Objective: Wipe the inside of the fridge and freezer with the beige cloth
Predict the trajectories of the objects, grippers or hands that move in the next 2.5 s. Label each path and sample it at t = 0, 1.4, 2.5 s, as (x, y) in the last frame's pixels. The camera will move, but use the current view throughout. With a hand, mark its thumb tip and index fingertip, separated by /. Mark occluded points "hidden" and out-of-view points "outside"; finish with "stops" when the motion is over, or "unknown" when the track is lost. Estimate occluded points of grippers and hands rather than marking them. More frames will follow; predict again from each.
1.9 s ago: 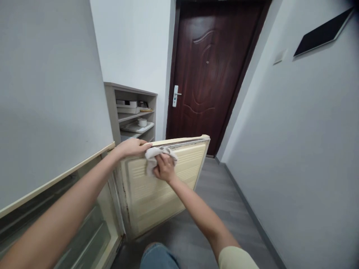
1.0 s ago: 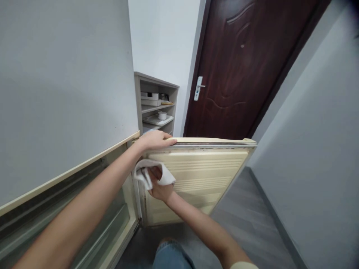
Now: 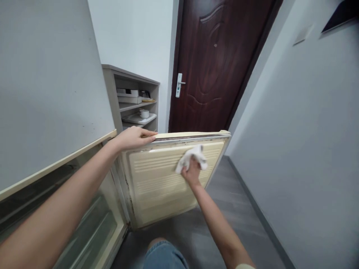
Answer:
beige cloth: (191, 158) (217, 166) (212, 174)
right hand: (183, 167)/(187, 156) (208, 169)/(214, 166) (200, 179)/(207, 173)

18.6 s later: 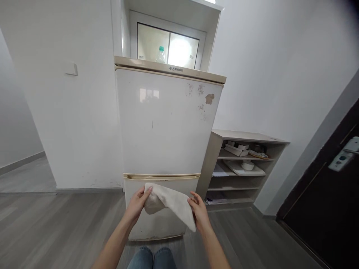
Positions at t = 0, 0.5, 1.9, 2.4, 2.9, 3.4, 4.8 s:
beige cloth: (170, 203) (156, 197) (160, 190) (160, 188) (158, 192) (155, 198) (158, 218)
left hand: (151, 188)/(156, 185) (147, 177)/(143, 173) (136, 183)/(138, 182) (134, 184)/(136, 179) (129, 184)/(131, 178) (131, 184)/(129, 179) (127, 207)/(129, 209)
right hand: (188, 198)/(191, 192) (181, 195)/(183, 187) (186, 181)/(186, 178) (191, 185)/(185, 179) (189, 190)/(184, 187) (183, 198)/(183, 198) (186, 200)/(187, 200)

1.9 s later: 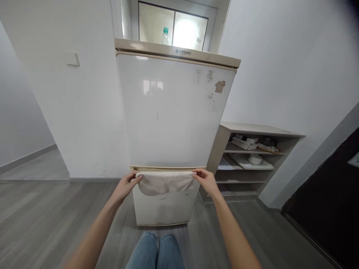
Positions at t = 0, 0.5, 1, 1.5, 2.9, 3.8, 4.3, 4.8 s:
beige cloth: (165, 182) (165, 181) (163, 185) (161, 190) (165, 209) (164, 210) (160, 216) (156, 217)
left hand: (142, 176)/(144, 175) (140, 177)/(142, 171) (135, 176)/(136, 171) (137, 176)/(135, 171) (134, 198)/(136, 200) (144, 193)/(146, 189) (151, 206)/(151, 201) (152, 205)/(150, 195)
right hand: (193, 175)/(192, 172) (198, 178)/(191, 172) (195, 183)/(190, 181) (189, 191)/(189, 191) (192, 193)/(193, 193) (185, 189)/(189, 194) (169, 203)/(173, 207) (172, 203)/(170, 192)

